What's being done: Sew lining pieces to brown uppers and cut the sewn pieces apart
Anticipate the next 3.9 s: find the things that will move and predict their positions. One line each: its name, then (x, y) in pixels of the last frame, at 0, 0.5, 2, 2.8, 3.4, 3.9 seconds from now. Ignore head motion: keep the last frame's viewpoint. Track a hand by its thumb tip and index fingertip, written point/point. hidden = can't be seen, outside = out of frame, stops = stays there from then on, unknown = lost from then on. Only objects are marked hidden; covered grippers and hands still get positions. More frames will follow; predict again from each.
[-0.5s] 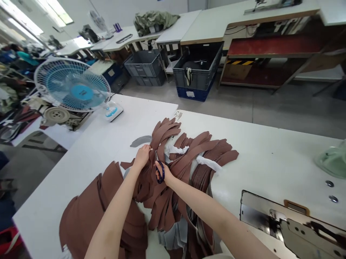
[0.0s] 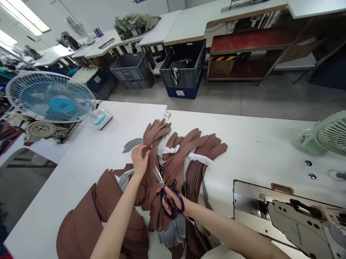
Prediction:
scissors with dark blue handles: (167, 194) (221, 213) (228, 206) outside hidden hidden
left hand: (149, 151)/(147, 148) (181, 157)/(179, 155) (204, 216)/(205, 213) unknown
right hand: (165, 185)/(157, 191) (220, 205)/(208, 205) (214, 200)/(215, 183) outside unknown

